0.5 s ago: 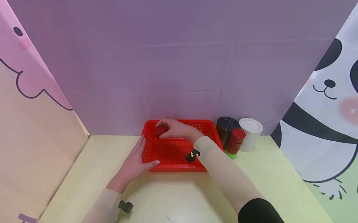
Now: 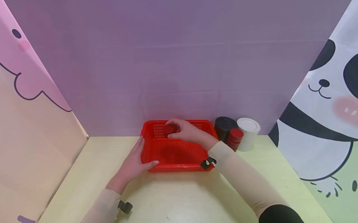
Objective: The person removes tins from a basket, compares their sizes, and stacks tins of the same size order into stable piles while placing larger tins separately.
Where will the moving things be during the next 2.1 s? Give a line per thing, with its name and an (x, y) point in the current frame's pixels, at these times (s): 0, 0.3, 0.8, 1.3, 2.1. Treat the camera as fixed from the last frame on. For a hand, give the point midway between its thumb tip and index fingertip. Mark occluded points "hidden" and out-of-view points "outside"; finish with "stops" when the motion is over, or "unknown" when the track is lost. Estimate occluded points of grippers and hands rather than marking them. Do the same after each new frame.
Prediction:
small red round tin: (169, 129) (180, 129) (201, 127) (222, 125) hidden
right hand: (175, 132) (184, 130) (204, 127) (224, 124) unknown

